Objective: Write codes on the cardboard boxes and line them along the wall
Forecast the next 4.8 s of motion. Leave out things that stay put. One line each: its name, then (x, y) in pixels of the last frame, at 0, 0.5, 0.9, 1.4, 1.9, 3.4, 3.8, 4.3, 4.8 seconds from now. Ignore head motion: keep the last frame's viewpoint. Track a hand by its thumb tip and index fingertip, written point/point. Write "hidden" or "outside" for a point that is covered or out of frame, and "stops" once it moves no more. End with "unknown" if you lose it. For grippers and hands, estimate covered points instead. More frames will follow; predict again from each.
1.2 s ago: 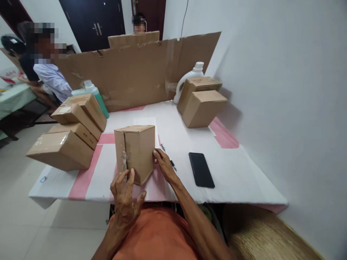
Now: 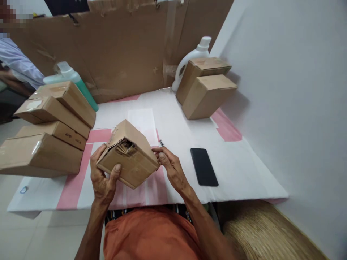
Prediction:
cardboard box with torn corner and split seam: (128, 155) (132, 201) (136, 232) (138, 241) (147, 238) (147, 232) (146, 226) (144, 227) (144, 231)
pen with black grip: (162, 144) (162, 144) (162, 144) (162, 144) (162, 144) (202, 200) (268, 227) (175, 169) (185, 186)
left hand: (118, 164)/(103, 147) (117, 179)/(114, 156) (139, 208)/(125, 177) (136, 208)/(130, 186) (140, 209)/(136, 189) (154, 209)/(140, 183) (154, 208)/(137, 181) stops
right hand: (160, 152)/(151, 152) (158, 185)/(152, 173) (153, 209)/(149, 177) (147, 218)/(146, 190) (168, 198)/(157, 177) (158, 211)/(159, 215) (187, 194)/(188, 197) (171, 171)/(173, 169) (197, 173)/(210, 168)

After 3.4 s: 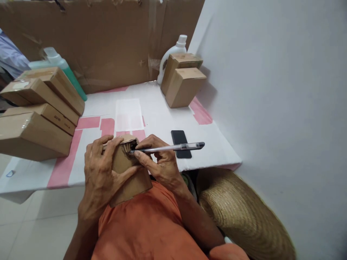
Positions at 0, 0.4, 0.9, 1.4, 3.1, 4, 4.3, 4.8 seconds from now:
cardboard box with torn corner and split seam: (129, 175) (129, 172) (129, 173) (129, 176) (122, 144) (124, 169) (121, 163) (110, 146)
pen with black grip: (169, 148) (197, 141) (155, 139) (158, 141) stops
black smartphone: (181, 143) (181, 143) (181, 143) (180, 143) (139, 194) (168, 145) (171, 140) (172, 144)
left hand: (135, 161)/(123, 140) (136, 161)/(121, 139) (134, 160)/(120, 138) (134, 161)/(121, 138) (116, 158)/(120, 139) (131, 155)/(116, 133) (128, 148)/(114, 127) (83, 120)/(89, 113)
right hand: (136, 151)/(136, 153) (157, 141)/(158, 144) (155, 148)/(156, 147) (176, 148)/(186, 144) (159, 173)/(134, 188) unknown

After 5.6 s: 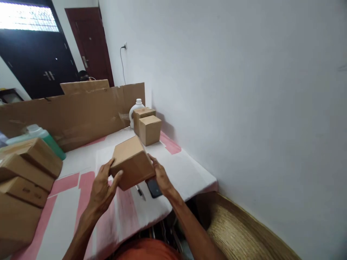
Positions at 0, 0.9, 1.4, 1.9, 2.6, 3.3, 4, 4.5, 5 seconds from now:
cardboard box with torn corner and split seam: (132, 163) (159, 137) stops
taped cardboard box with crushed corner: (17, 225) (17, 225) (17, 225) (34, 215) (84, 203) (89, 194) (89, 190) (95, 225) (111, 245)
left hand: (120, 171)/(114, 159) (152, 140)/(152, 140) outside outside/(23, 245) (99, 234)/(79, 212) (98, 215)/(77, 193) (60, 199)/(68, 212) (72, 208)/(66, 207) (91, 210)/(78, 199)
right hand: (154, 158)/(144, 156) (162, 142)/(161, 146) (102, 187)/(102, 191) (59, 222)/(64, 205) (117, 178)/(112, 182) (120, 177)/(110, 186) (111, 183)/(110, 173) (112, 192)/(114, 212) (115, 206)/(118, 197)

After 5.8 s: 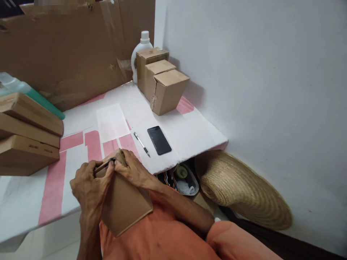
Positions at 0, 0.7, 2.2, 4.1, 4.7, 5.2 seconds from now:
taped cardboard box with crushed corner: (124, 196) (125, 191) (124, 192) (120, 214) (120, 215) (123, 193)
pen with black grip: (142, 144) (137, 143) (135, 141) (136, 146) stops
black smartphone: (159, 140) (159, 140) (159, 140) (122, 182) (123, 181) (151, 146)
left hand: (109, 162)/(103, 165) (123, 166)/(108, 160) (121, 164)/(106, 161) (103, 170)/(107, 170) (104, 171)/(106, 168) (119, 165)/(104, 157)
right hand: (112, 164)/(114, 160) (141, 151)/(142, 151) (135, 150)/(138, 147) (128, 166)/(112, 178) (130, 164)/(115, 180) (153, 135)/(154, 146)

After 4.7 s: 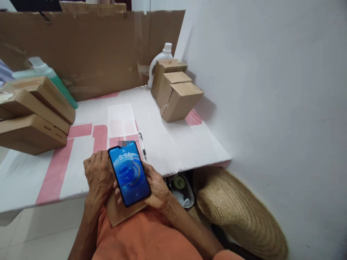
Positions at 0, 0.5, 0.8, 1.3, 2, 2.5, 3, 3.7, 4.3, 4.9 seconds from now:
taped cardboard box with crushed corner: (119, 207) (125, 187) (126, 185) (123, 181) (109, 149) (130, 128) (196, 114) stops
flat cardboard box with black ring mark: (33, 134) (33, 134) (33, 134) (33, 134) (33, 134) (33, 134) (33, 134) (33, 134) (48, 133) (67, 154)
black smartphone: (130, 174) (157, 148) stops
left hand: (110, 162)/(112, 160) (126, 159)/(112, 149) (120, 155)/(110, 143) (100, 161)/(103, 153) (69, 173)/(91, 160) (122, 160)/(112, 144) (194, 132)/(183, 119) (7, 131)/outside (69, 158)/(70, 152) (113, 176)/(93, 155)
right hand: (139, 159)/(122, 172) (162, 138)/(159, 149) (162, 142)/(160, 149) (149, 195)/(137, 161) (145, 145)/(129, 143) (141, 146)/(151, 125) (203, 121)/(204, 115) (142, 142)/(142, 137) (89, 143)/(91, 130) (126, 134)/(117, 135)

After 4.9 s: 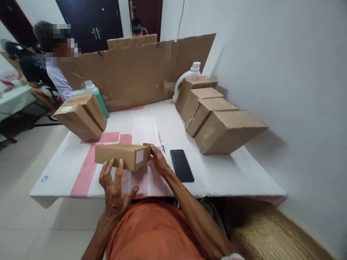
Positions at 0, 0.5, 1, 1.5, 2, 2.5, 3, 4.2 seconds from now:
flat cardboard box with black ring mark: (123, 156) (139, 169) (149, 190) (147, 196) (152, 191) (153, 193) (152, 192) (150, 190)
pen with black grip: (163, 149) (163, 149) (163, 149) (163, 149) (165, 153) (176, 166) (170, 166) (158, 150)
left hand: (138, 184)/(122, 160) (123, 166)/(118, 149) (135, 177)/(125, 163) (133, 175)/(123, 165) (143, 180)/(130, 162) (147, 185)/(131, 162) (147, 186)/(131, 162) (145, 184)/(126, 162)
right hand: (151, 144)/(142, 144) (157, 147)/(149, 146) (155, 170)/(159, 161) (136, 171)/(146, 158) (167, 165)/(168, 166) (157, 166)/(155, 165) (152, 172)/(152, 176) (163, 160)/(165, 161)

